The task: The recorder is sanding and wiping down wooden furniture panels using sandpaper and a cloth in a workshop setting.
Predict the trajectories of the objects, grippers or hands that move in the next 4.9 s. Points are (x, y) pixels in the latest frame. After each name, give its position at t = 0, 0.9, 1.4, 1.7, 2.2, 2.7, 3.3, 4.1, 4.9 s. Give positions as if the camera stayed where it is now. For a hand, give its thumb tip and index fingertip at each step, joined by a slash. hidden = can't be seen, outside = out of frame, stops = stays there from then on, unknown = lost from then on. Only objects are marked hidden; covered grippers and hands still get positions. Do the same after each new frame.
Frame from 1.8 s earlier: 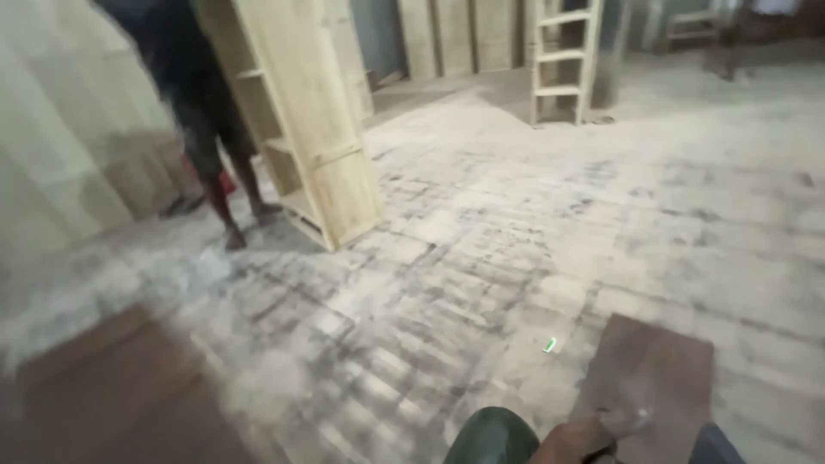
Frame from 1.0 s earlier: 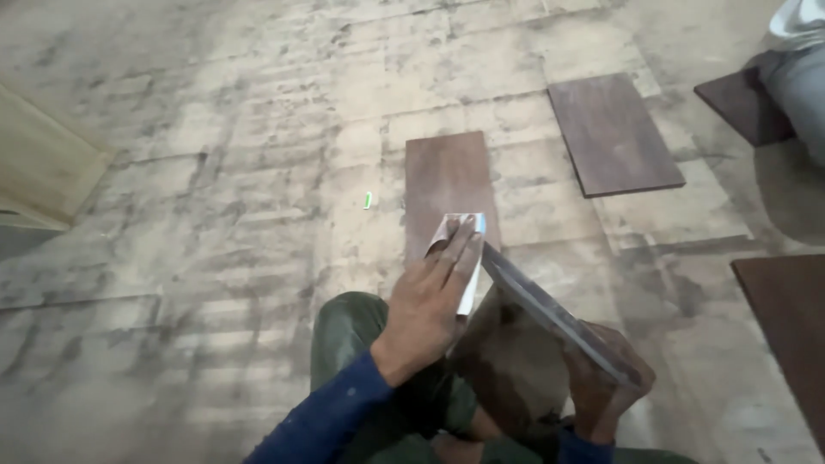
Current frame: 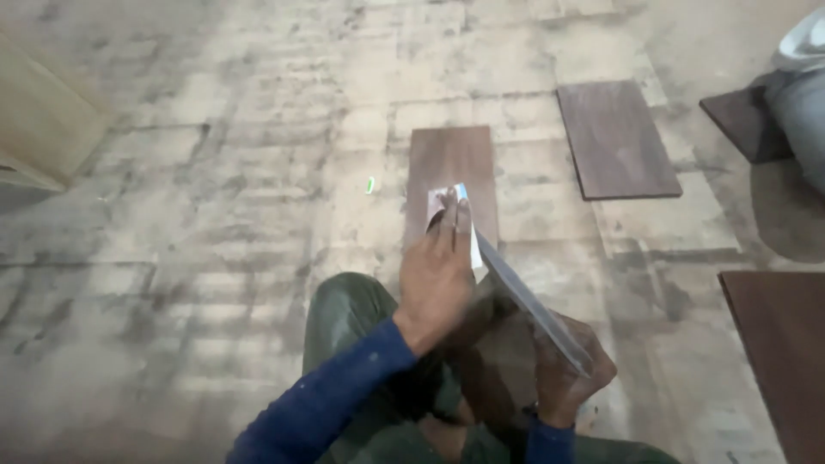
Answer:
dark brown wooden panel: (528, 307) (526, 294) (503, 274) (508, 270) (495, 271) (508, 302) (486, 262) (486, 274) (497, 265)
folded sandpaper piece: (455, 217) (469, 222) (565, 360) (560, 354) (524, 320) (451, 223) (518, 305) (535, 338) (399, 228)
left hand: (476, 286)/(467, 243) (486, 309)/(489, 261) (520, 396)/(550, 331) (520, 391)/(544, 337) (507, 360)/(517, 317) (454, 272)/(457, 214) (507, 360)/(521, 327) (508, 369)/(527, 339) (399, 238)/(403, 224)
right hand: (533, 314)/(549, 314) (548, 313)/(549, 312) (550, 317)/(546, 309) (542, 329)/(544, 317) (543, 319)/(539, 312) (526, 322)/(537, 312) (525, 312)/(536, 305) (543, 319)/(535, 311) (557, 295)/(581, 288)

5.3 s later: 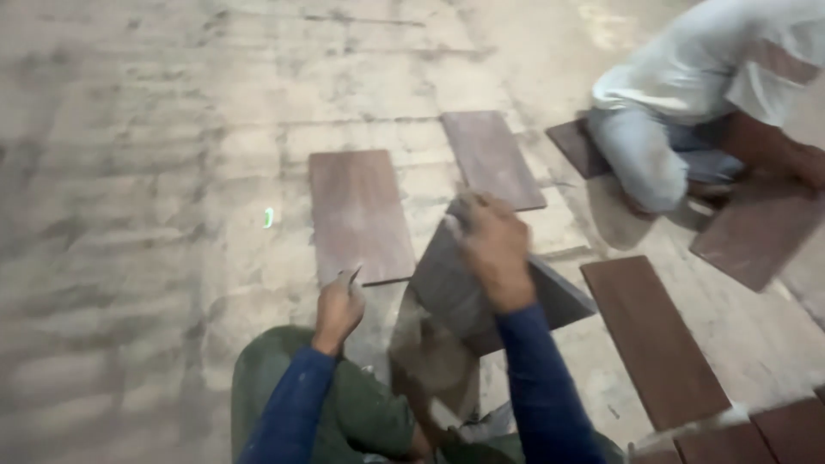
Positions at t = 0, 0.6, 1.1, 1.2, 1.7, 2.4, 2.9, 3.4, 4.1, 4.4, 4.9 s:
dark brown wooden panel: (483, 286) (508, 283) (460, 288) (452, 293) (427, 324) (445, 339) (440, 347) (403, 327) (426, 322) (417, 324) (426, 326)
folded sandpaper piece: (352, 276) (361, 257) (355, 248) (352, 253) (342, 275) (431, 330) (408, 320) (428, 331) (522, 398) (511, 391) (526, 402)
left hand: (356, 281)/(359, 268) (367, 268)/(363, 272) (355, 258)/(355, 250) (352, 261)/(355, 254) (341, 275)/(343, 259) (421, 357)/(427, 315) (391, 333)/(386, 301) (435, 371)/(432, 333) (496, 438)/(521, 402) (482, 428)/(513, 389) (495, 438)/(523, 405)
right hand: (452, 218)/(465, 193) (520, 237)/(557, 242) (544, 301)/(559, 304) (536, 312)/(551, 317) (498, 365)/(513, 361) (490, 376)/(494, 367) (486, 381)/(492, 371) (476, 381)/(473, 372) (498, 372)/(492, 366) (481, 377)/(483, 363) (485, 376)/(485, 364)

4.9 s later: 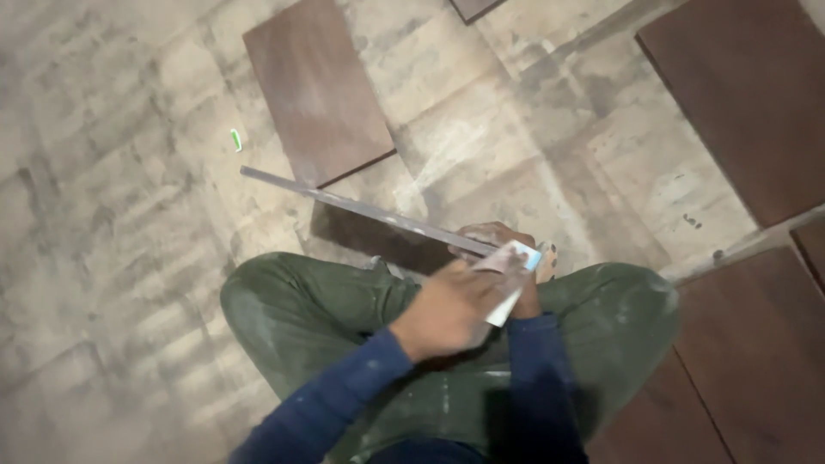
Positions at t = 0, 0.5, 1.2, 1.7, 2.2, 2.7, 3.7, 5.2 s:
dark brown wooden panel: (380, 215) (377, 223) (388, 218) (385, 236) (383, 234) (388, 233) (401, 231) (375, 206)
folded sandpaper piece: (511, 271) (459, 262) (276, 200) (278, 214) (281, 214) (283, 220) (250, 208) (431, 246)
left hand: (479, 316)/(503, 277) (438, 300)/(455, 259) (301, 234)/(282, 194) (304, 252)/(281, 201) (309, 254)/(286, 204) (313, 254)/(285, 207) (278, 228)/(245, 196) (445, 294)/(449, 244)
right hand: (466, 249)/(464, 235) (461, 256)/(461, 240) (465, 249)/(469, 236) (461, 267)/(460, 252) (460, 270)/(461, 255) (468, 271)/(466, 255) (486, 263)/(486, 250) (469, 241)/(473, 226)

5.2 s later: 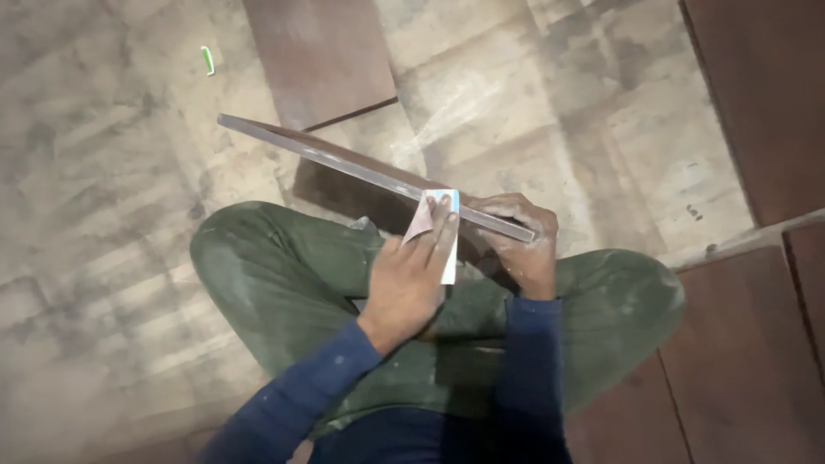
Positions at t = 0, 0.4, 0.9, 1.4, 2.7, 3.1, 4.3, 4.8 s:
dark brown wooden panel: (376, 173) (375, 180) (393, 193) (378, 169) (393, 160) hidden (375, 154) (376, 174)
folded sandpaper piece: (437, 224) (411, 210) (186, 122) (210, 62) hidden hidden hidden (187, 54)
left hand: (448, 277)/(458, 224) (427, 268)/(418, 219) (204, 133)/(190, 108) (214, 67)/(231, 67) (250, 59)/(250, 59) unknown
right hand: (478, 222)/(484, 205) (478, 227)/(479, 212) (479, 239)/(485, 225) (513, 211)/(511, 200) (405, 170)/(417, 154) (275, 119)/(292, 66) (522, 186)/(541, 162) (487, 219)/(497, 202)

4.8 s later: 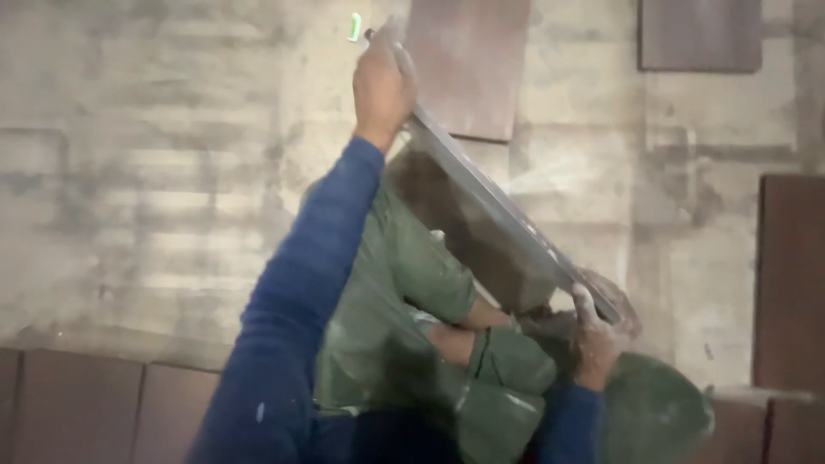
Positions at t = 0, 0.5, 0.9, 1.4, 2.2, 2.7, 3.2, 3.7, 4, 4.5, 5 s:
dark brown wooden panel: (496, 204) (509, 233) (517, 241) (516, 238) (521, 243) (522, 237) (520, 238) (515, 234) (507, 220) (512, 216) (508, 213)
folded sandpaper piece: (391, 35) (398, 129) (413, 136) (409, 120) (446, 155) (449, 145) (451, 155) (463, 178) (532, 261) (532, 255) (547, 277)
left hand: (399, 56)/(399, 28) (406, 162)/(407, 116) (422, 171)/(416, 125) (423, 161)/(416, 115) (452, 196)/(452, 154) (454, 191)/(456, 149) (462, 207)/(461, 159) (476, 233)/(478, 200) (516, 292)/(528, 251) (516, 290)/(538, 251) (533, 332)/(556, 288)
right hand: (577, 286)/(589, 275) (565, 304)/(580, 294) (565, 306)/(585, 298) (566, 310)/(585, 304) (569, 314)/(585, 307) (570, 311)/(586, 306) (569, 308)/(585, 304) (567, 306)/(585, 305) (567, 305)/(583, 300) stops

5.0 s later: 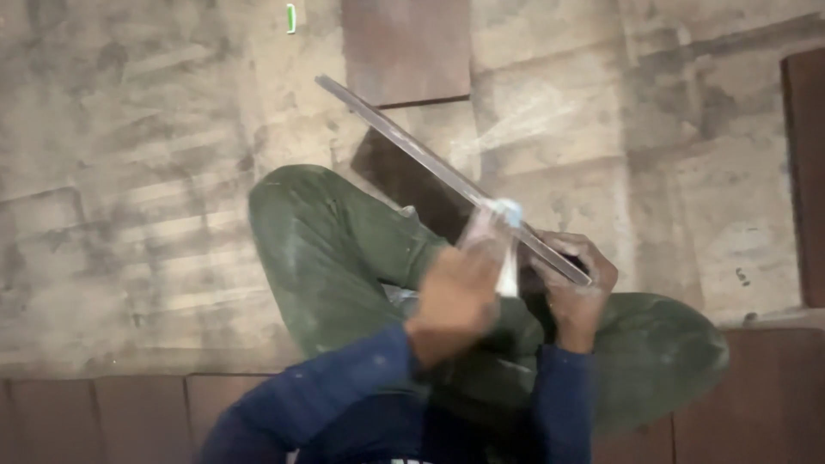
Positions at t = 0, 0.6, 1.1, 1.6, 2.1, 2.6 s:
folded sandpaper piece: (496, 236) (499, 244) (553, 279) (581, 290) (575, 296) (509, 253)
left hand: (494, 295)/(507, 245) (491, 300)/(519, 251) (516, 318)/(551, 277) (540, 327)/(585, 288) (531, 326)/(562, 303) (486, 289)/(504, 239)
right hand: (533, 252)/(550, 244) (535, 251)/(550, 241) (539, 251)/(553, 240) (550, 251)/(554, 240) (542, 249)/(553, 237) (535, 251)/(547, 235)

